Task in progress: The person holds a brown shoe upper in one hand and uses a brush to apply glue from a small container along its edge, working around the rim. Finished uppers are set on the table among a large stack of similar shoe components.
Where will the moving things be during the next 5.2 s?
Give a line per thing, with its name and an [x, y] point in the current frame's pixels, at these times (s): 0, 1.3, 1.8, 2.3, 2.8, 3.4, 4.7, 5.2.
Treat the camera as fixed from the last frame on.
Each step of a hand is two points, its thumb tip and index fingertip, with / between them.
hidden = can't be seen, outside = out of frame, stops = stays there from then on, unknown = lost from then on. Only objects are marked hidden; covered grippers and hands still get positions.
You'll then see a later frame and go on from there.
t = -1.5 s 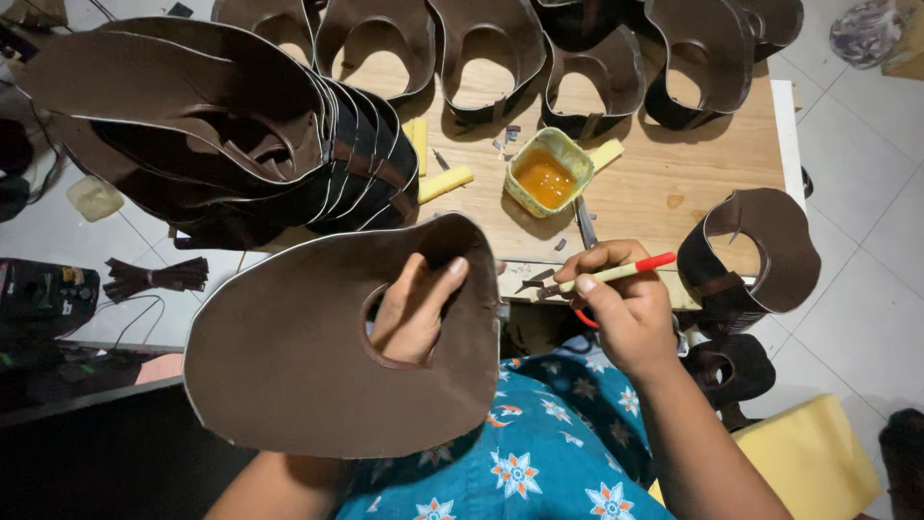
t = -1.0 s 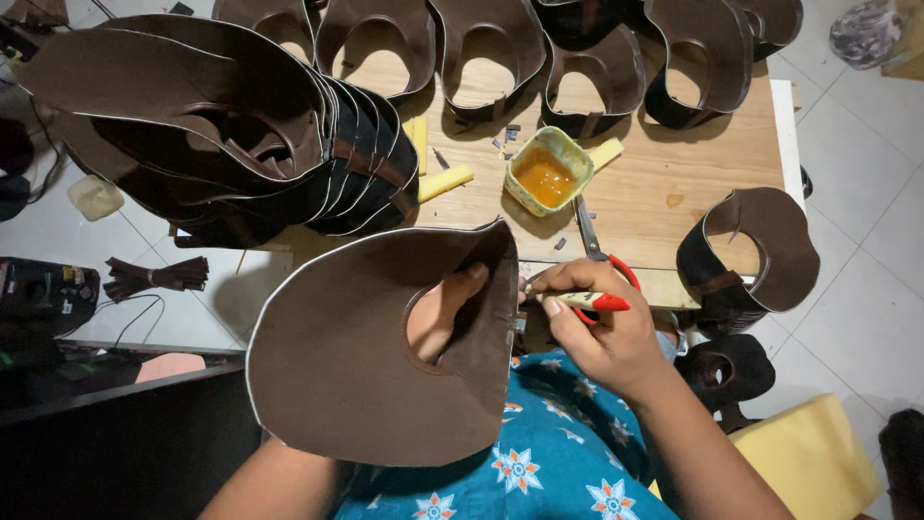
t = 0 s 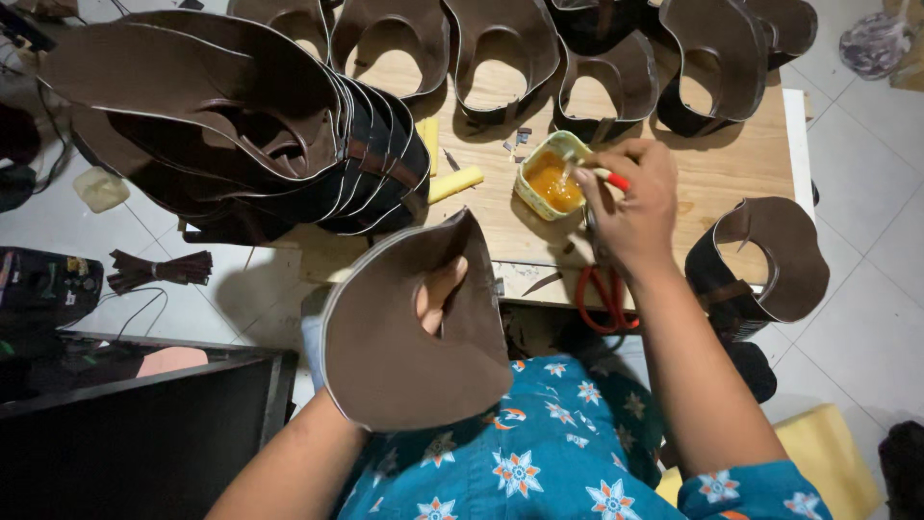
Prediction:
brown and black shoe upper: [416, 325] [345, 308] [390, 348] [454, 324] [450, 337] [436, 319] [457, 335] [458, 331]
glue brush with red tip: [598, 175] [584, 265] [573, 240] [613, 165] [600, 169] [573, 264] [580, 272] [588, 278]
left hand: [470, 310]/[469, 265] [462, 270]/[493, 252] [467, 297]/[468, 264] [430, 247]/[430, 222] [430, 250]/[430, 213] [468, 237]/[467, 212] [469, 283]/[462, 247] [489, 328]/[482, 284]
right hand: [580, 179]/[594, 167] [570, 268]/[560, 257] [547, 254]/[561, 240] [594, 167]/[597, 158] [587, 177]/[594, 161] [551, 272]/[555, 256] [557, 276]/[556, 260] [557, 281]/[560, 268]

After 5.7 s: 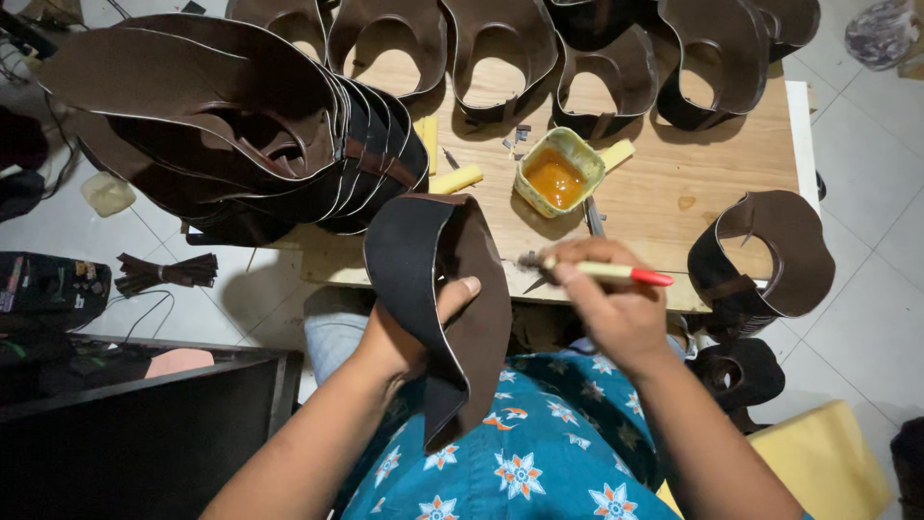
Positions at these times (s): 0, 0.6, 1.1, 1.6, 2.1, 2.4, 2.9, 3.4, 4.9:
brown and black shoe upper: [440, 311] [471, 287] [446, 284] [453, 293] [435, 276] [436, 276] [417, 268] [455, 380] [441, 350]
glue brush with red tip: [596, 270] [585, 166] [604, 244] [621, 248] [605, 275] [607, 285] [618, 276] [575, 175] [600, 268]
left hand: [475, 290]/[464, 263] [449, 274]/[459, 234] [478, 260]/[492, 234] [482, 268]/[488, 249] [478, 263]/[474, 226] [480, 262]/[467, 210] [463, 249]/[451, 209] [477, 314]/[464, 282] [489, 305]/[502, 328]
right hand: [564, 272]/[562, 261] [567, 171]/[598, 134] [583, 248]/[581, 234] [583, 249]/[588, 234] [570, 281]/[571, 275] [573, 283]/[574, 275] [586, 279]/[582, 263] [554, 185]/[566, 171] [565, 281]/[567, 264]

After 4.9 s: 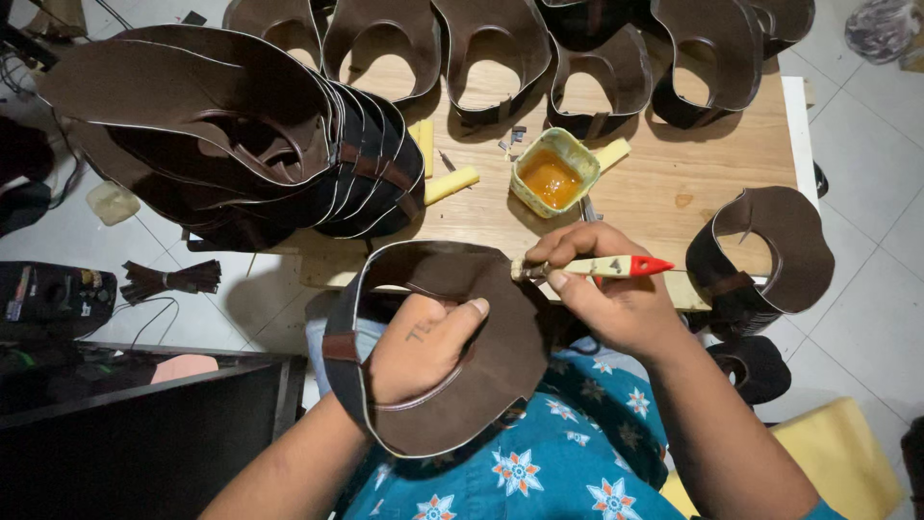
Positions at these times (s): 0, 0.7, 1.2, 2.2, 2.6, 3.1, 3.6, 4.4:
brown and black shoe upper: [437, 351] [435, 388] [443, 399] [420, 389] [421, 395] [439, 395] [424, 366] [444, 361]
glue brush with red tip: [595, 267] [622, 264] [605, 282] [623, 279] [623, 279] [607, 265] [601, 262] [626, 198]
left hand: [484, 306]/[498, 328] [478, 316]/[500, 326] [493, 322]/[519, 306] [477, 326]/[510, 364] [483, 341]/[510, 386] [488, 303]/[497, 262] [468, 299]/[496, 294] [472, 306]/[476, 283]
right hand: [561, 280]/[562, 264] [588, 273]/[594, 257] [572, 291]/[575, 277] [585, 287]/[591, 275] [582, 287]/[588, 274] [572, 268]/[576, 249] [568, 262]/[566, 248] [597, 198]/[595, 183]

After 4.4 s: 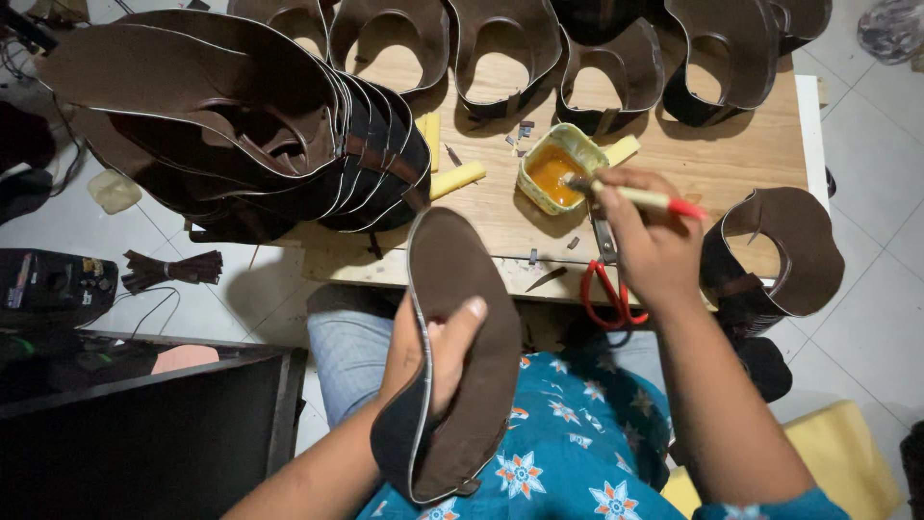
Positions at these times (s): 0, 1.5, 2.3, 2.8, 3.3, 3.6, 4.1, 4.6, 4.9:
brown and black shoe upper: [448, 358] [444, 336] [440, 328] [454, 325] [456, 322] [443, 328] [447, 314] [432, 278] [436, 281]
glue brush with red tip: [635, 196] [628, 249] [609, 284] [617, 280] [619, 285] [619, 293] [583, 168] [608, 234] [591, 276]
left hand: [477, 303]/[482, 280] [492, 312]/[501, 298] [488, 302]/[502, 282] [488, 290]/[498, 281] [482, 279]/[489, 275] [473, 286]/[486, 300] [471, 295]/[471, 284] [464, 265]/[454, 285] [467, 261]/[462, 280]
right hand: [606, 196]/[604, 180] [585, 244]/[583, 235] [564, 284]/[562, 278] [576, 286]/[574, 277] [578, 286]/[573, 268] [573, 296]/[568, 285] [559, 181]/[586, 147] [582, 233]/[573, 230] [559, 276]/[552, 264]

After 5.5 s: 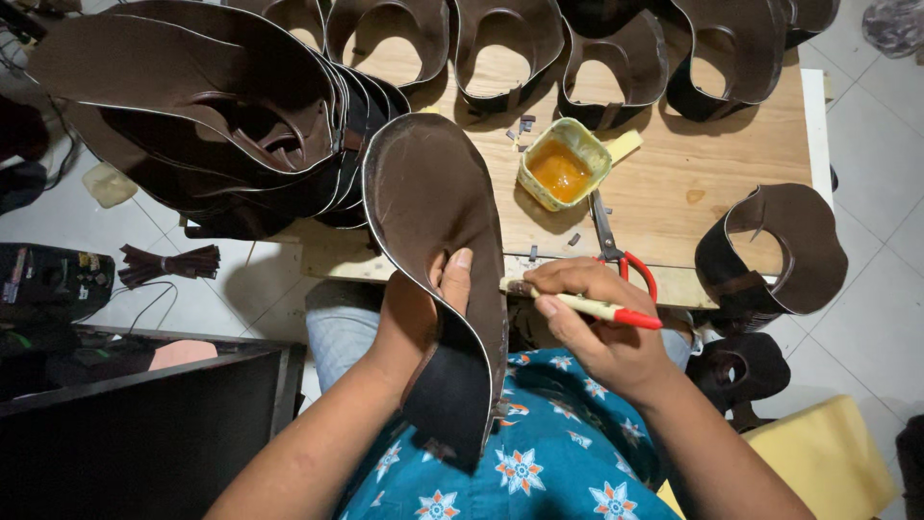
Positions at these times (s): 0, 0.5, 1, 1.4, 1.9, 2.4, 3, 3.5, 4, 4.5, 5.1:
brown and black shoe upper: [437, 286] [438, 284] [454, 295] [418, 295] [413, 314] [408, 317] [395, 305] [377, 272] [442, 248] [697, 101] outside
glue brush with red tip: [582, 303] [574, 292] [625, 249] [565, 289] [549, 336] [557, 325] [612, 245] [564, 259] [579, 254] stops
left hand: [466, 252]/[469, 252] [468, 263]/[464, 285] [466, 279]/[465, 250] [450, 261]/[465, 247] [440, 267]/[454, 247] [443, 268]/[453, 246] [435, 262]/[442, 249] [433, 238]/[445, 264] [487, 250]/[495, 251] [471, 234]/[467, 231] [476, 246]/[460, 247]
right hand: [548, 308]/[548, 292] [538, 296]/[543, 278] [592, 244]/[591, 225] [533, 294]/[532, 275] [514, 330]/[520, 312] [517, 324]/[522, 307] [582, 252]/[586, 258] [558, 274]/[590, 236] [520, 369]/[544, 248] [720, 188]/[685, 171] outside/[833, 3]

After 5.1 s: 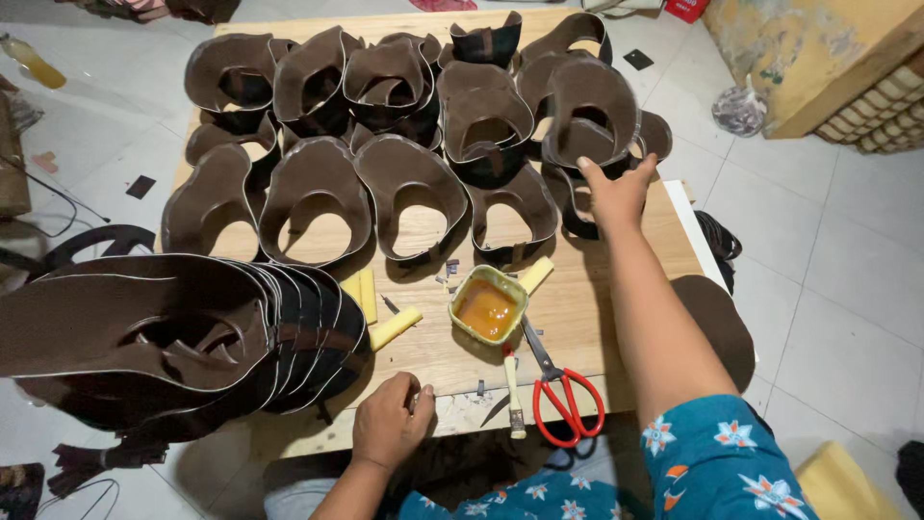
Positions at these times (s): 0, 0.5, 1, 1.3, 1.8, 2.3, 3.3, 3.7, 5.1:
brown and black shoe upper: [591, 116] [582, 137] stops
glue brush with red tip: [513, 391] [513, 391] [513, 391] [512, 381] [512, 370] [500, 453] [506, 415] [469, 426] [547, 313]
brown and black shoe upper: [712, 332] [689, 337] [641, 292] [460, 377] [389, 395] [388, 434] [359, 416] [416, 471] [369, 410]
left hand: [429, 387]/[415, 390] [421, 384]/[414, 387] [439, 404]/[436, 384] [472, 427]/[476, 414] [426, 442]/[429, 396] [422, 461]/[414, 408] [380, 426]/[381, 408] [416, 443]/[421, 409] [393, 419]/[396, 396]
right hand: [577, 151]/[662, 142] [643, 358]/[672, 341] [647, 413]/[652, 398] [514, 494]/[508, 469] [506, 392]/[527, 355] [494, 447]/[479, 437] [508, 421]/[503, 404] [458, 436]/[468, 430] [527, 317]/[528, 308]

